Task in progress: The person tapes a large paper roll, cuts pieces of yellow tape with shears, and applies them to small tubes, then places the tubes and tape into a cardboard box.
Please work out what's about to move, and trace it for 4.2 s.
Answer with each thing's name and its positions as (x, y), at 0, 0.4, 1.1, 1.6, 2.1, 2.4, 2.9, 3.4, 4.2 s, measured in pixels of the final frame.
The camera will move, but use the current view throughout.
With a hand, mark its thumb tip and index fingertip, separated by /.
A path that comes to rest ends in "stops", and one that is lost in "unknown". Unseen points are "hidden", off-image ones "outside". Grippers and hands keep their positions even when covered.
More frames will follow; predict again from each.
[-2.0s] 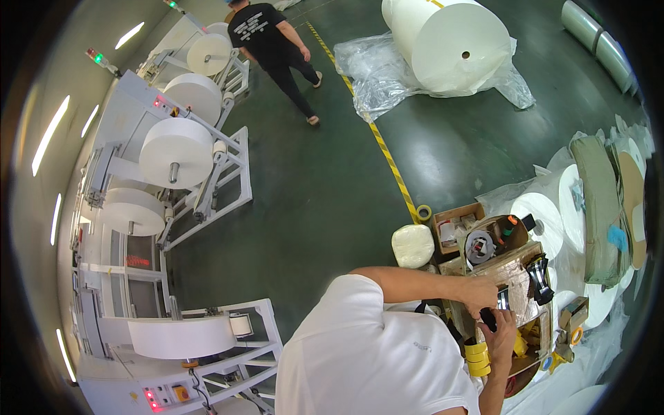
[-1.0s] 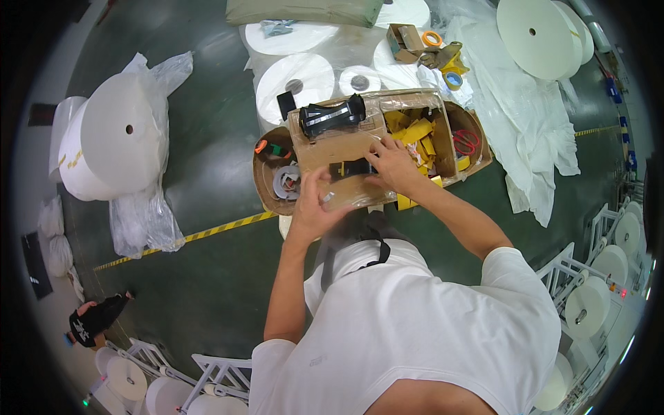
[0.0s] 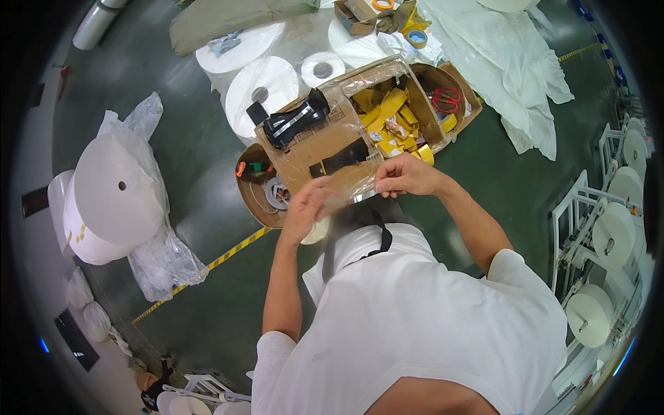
dark tape piece with yellow backing: hidden hidden hidden hidden hidden (397, 179) (377, 189) (355, 199) (331, 181)
thin silver strip: (356, 184) (347, 172) (341, 162) stops
left hand: (320, 190)/(330, 195) (332, 174)/(334, 178) (329, 163)/(323, 164) (326, 164)/(318, 166) (331, 182)/(317, 159) (320, 182)/(313, 162) (322, 195)/(309, 180) (334, 180)/(334, 177) (324, 183)/(318, 176)
right hand: (377, 185)/(380, 188) (362, 167)/(364, 168) (352, 158)/(360, 154) (349, 158)/(358, 149) (363, 162)/(349, 148) (356, 155)/(342, 148) (380, 191)/(377, 186) (359, 193)/(360, 188) (345, 197)/(336, 175)

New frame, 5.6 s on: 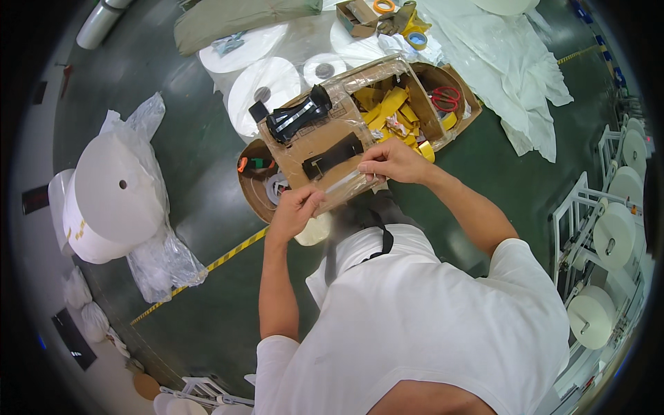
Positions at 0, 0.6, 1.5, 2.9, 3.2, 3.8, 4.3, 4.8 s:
dark tape piece with yellow backing: (407, 168) (407, 168) (407, 168) (341, 189) (334, 185) (324, 163) (333, 147) (333, 147)
thin silver strip: (341, 182) (339, 177) (336, 158) (335, 157) (335, 157) hidden hidden hidden
thin silver strip: hidden hidden hidden hidden hidden (300, 196) (307, 183) (331, 163)
left hand: (321, 195)/(323, 203) (323, 183)/(328, 187) (326, 160)/(315, 169) (338, 188)/(330, 186) (339, 186)/(327, 178) (330, 194)/(291, 168) (348, 206)/(289, 150) (314, 182)/(313, 186)
right hand: (362, 168)/(364, 175) (356, 166)/(357, 173) (347, 154)/(352, 147) (359, 204)/(348, 176) (350, 191)/(340, 172) (346, 163)/(338, 146) (317, 194)/(305, 175) (351, 144)/(354, 150)

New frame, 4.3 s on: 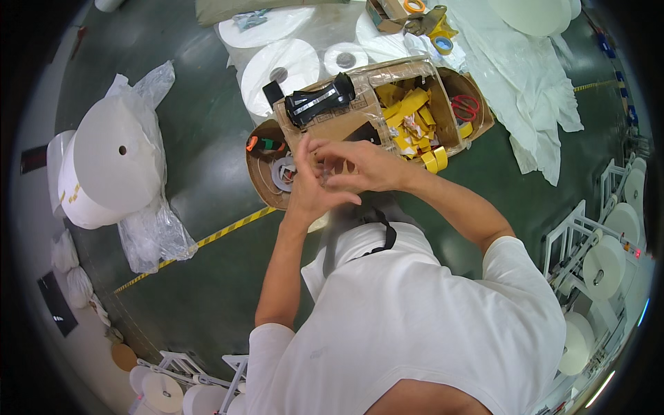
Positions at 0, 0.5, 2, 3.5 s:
dark tape piece with yellow backing: (430, 162) (430, 162) (430, 162) (360, 187)
thin silver strip: (322, 171) (348, 154) (347, 148) (349, 147)
left hand: (360, 201)/(307, 135) (327, 171)/(324, 175) (335, 151)/(323, 158) (350, 178)/(347, 180)
right hand: (331, 184)/(321, 163) (371, 139)/(372, 145) (360, 142)/(366, 140) (382, 206)/(370, 180)

